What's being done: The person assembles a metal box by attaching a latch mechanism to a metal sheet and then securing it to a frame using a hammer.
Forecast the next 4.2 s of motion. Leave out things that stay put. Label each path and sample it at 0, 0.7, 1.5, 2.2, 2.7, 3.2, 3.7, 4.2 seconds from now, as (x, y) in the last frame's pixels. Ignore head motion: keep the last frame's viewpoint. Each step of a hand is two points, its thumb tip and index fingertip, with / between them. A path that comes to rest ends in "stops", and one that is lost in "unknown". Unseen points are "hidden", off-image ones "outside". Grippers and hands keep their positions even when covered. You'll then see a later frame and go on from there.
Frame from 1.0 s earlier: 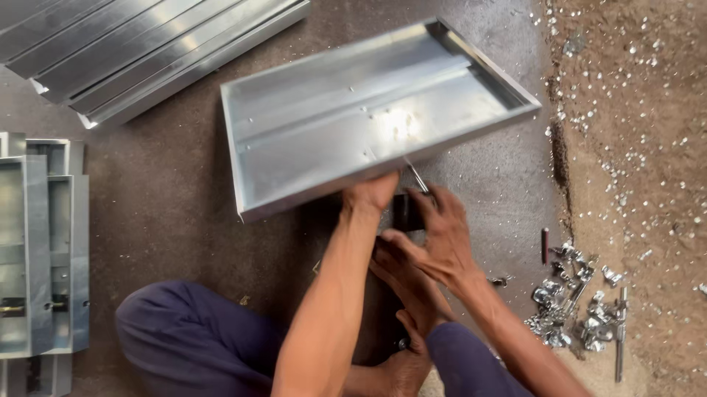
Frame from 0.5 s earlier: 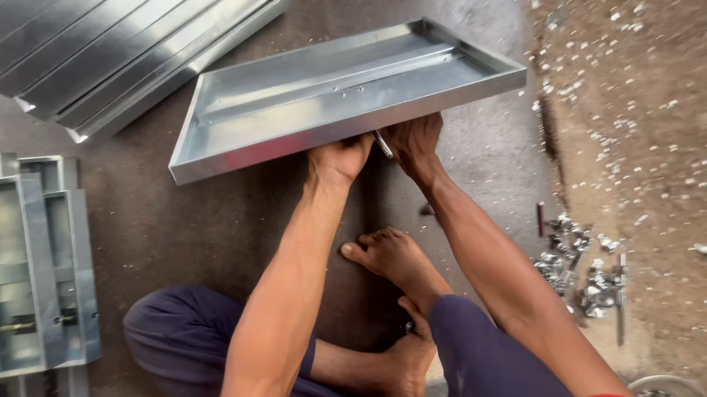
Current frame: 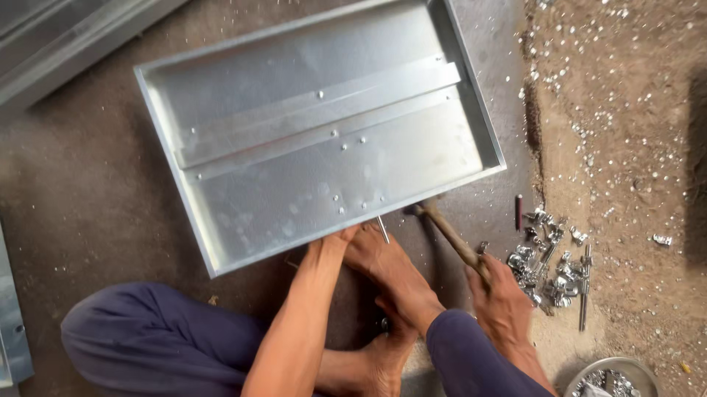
shallow galvanized metal tray panel with latch: hidden hidden hidden hidden (364, 126) (372, 116) (363, 107) (376, 113)
wooden-handled hammer: (456, 245) (430, 184) (505, 240) (515, 140) (515, 131) (514, 133) (466, 139) (458, 154)
right hand: (468, 276)/(483, 261) (451, 234)/(444, 249) (474, 224)/(466, 242) (463, 220)/(492, 210) (483, 188)/(503, 187) (479, 189)/(498, 186) (475, 196)/(472, 210) (461, 214)/(458, 232)

